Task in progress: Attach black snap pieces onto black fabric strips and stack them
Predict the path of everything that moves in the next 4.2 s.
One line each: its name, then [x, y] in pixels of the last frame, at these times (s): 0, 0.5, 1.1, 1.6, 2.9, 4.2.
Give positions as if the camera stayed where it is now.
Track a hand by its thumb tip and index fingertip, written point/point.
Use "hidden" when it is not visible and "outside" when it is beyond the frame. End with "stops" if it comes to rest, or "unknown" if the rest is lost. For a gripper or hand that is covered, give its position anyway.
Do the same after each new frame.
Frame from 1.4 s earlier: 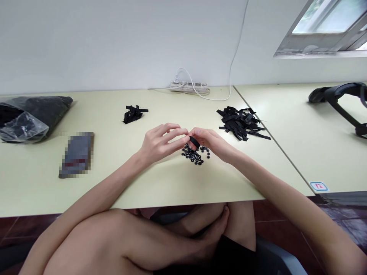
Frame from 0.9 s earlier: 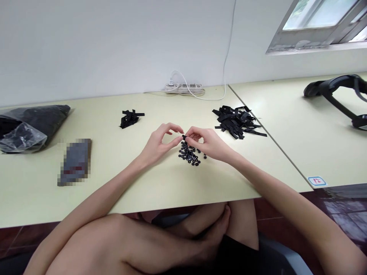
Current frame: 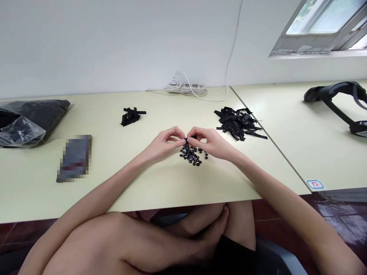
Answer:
black fabric strip: [187, 140] [187, 140] [188, 141] [187, 134] [191, 132] [189, 138]
small black snap piece: hidden hidden hidden [192, 154] [187, 138] [187, 137]
right hand: [186, 139]/[188, 143] [187, 140]/[188, 144] [188, 140]/[189, 144] [195, 157]/[194, 157] [190, 139]/[189, 144] [189, 137]/[191, 139]

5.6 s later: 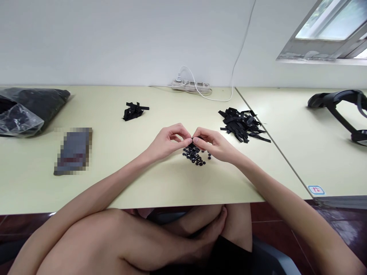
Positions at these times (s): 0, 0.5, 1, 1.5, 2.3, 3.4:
black fabric strip: [192, 140] [193, 136] [196, 131] [190, 128] [192, 131] [177, 117]
left hand: [195, 141]/[191, 143] [196, 136]/[191, 138] [194, 135]/[188, 135] [192, 132]/[189, 130] [193, 136]/[190, 131] [175, 117]/[173, 120]
right hand: [191, 139]/[196, 146] [195, 132]/[200, 143] [201, 128]/[197, 137] [201, 131]/[199, 129] [198, 131]/[201, 128] [200, 126]/[199, 127]

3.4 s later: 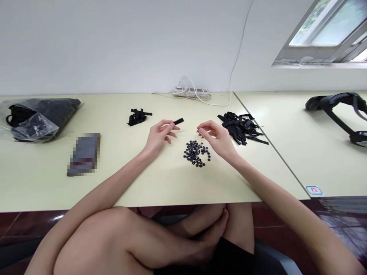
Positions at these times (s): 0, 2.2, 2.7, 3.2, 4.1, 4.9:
black fabric strip: hidden hidden hidden hidden [251, 110] [186, 133]
left hand: [176, 122]/[174, 124] [174, 136]/[180, 134] [176, 136]/[182, 134] [178, 136]/[186, 137] [183, 139]/[189, 143] [188, 137]/[183, 135]

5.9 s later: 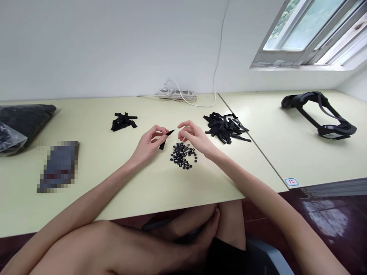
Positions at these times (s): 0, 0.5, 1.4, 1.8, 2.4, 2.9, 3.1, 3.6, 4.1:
black fabric strip: [165, 138] [168, 137] [170, 139] [171, 139] [171, 138] stops
small black snap piece: hidden [179, 144] [178, 143] [178, 144] [175, 138] [172, 138] hidden hidden hidden
left hand: [169, 135]/[166, 136] [171, 137]/[165, 136] [175, 143]/[175, 133] [175, 144]/[176, 133] [175, 144]/[176, 132] [175, 142]/[178, 131] stops
right hand: [178, 135]/[177, 132] [181, 145]/[180, 147] [177, 143]/[180, 144] [177, 145]/[179, 146] [175, 139]/[176, 139] [173, 137]/[174, 138] [172, 138]/[175, 138] [171, 137]/[176, 133] [173, 136]/[175, 136]

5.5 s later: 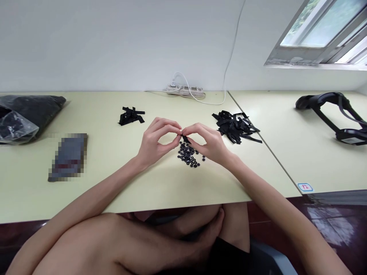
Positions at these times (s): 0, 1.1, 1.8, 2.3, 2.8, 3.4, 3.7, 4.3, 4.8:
small black snap piece: hidden [189, 146] [186, 138] [183, 136] hidden hidden hidden hidden hidden
right hand: [188, 137]/[183, 138] [190, 148]/[190, 150] [188, 136]/[189, 138] [188, 139]/[185, 139] [186, 138]/[184, 138] [187, 139]/[185, 141] [187, 137]/[186, 136] [188, 131]/[187, 138] [184, 136]/[185, 136]

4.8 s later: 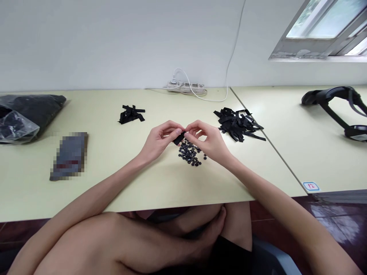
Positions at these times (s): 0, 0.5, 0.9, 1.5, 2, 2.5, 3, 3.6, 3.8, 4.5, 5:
black fabric strip: [179, 138] [185, 132] [184, 129] [183, 126] [150, 113] [138, 110] hidden hidden hidden hidden hidden
black fabric strip: hidden hidden hidden hidden hidden hidden [233, 112] [235, 108] [226, 106] [177, 133] [177, 133]
left hand: [185, 132]/[183, 131] [186, 135]/[185, 132] [185, 132]/[182, 132] [182, 127]/[178, 130] [147, 115]/[148, 116] [150, 115]/[150, 113] [172, 125]/[175, 126] [175, 128]/[178, 130] [176, 129]/[179, 129] [186, 139]/[182, 133] [183, 132]/[176, 132]
right hand: [184, 134]/[186, 134] [187, 132]/[188, 133] [189, 128]/[190, 130] [189, 127]/[190, 129] [194, 126]/[190, 129] [219, 118]/[216, 115] [229, 110]/[228, 112] [238, 98]/[237, 107] [228, 97]/[227, 108] [183, 134]/[183, 136] [192, 134]/[189, 136]

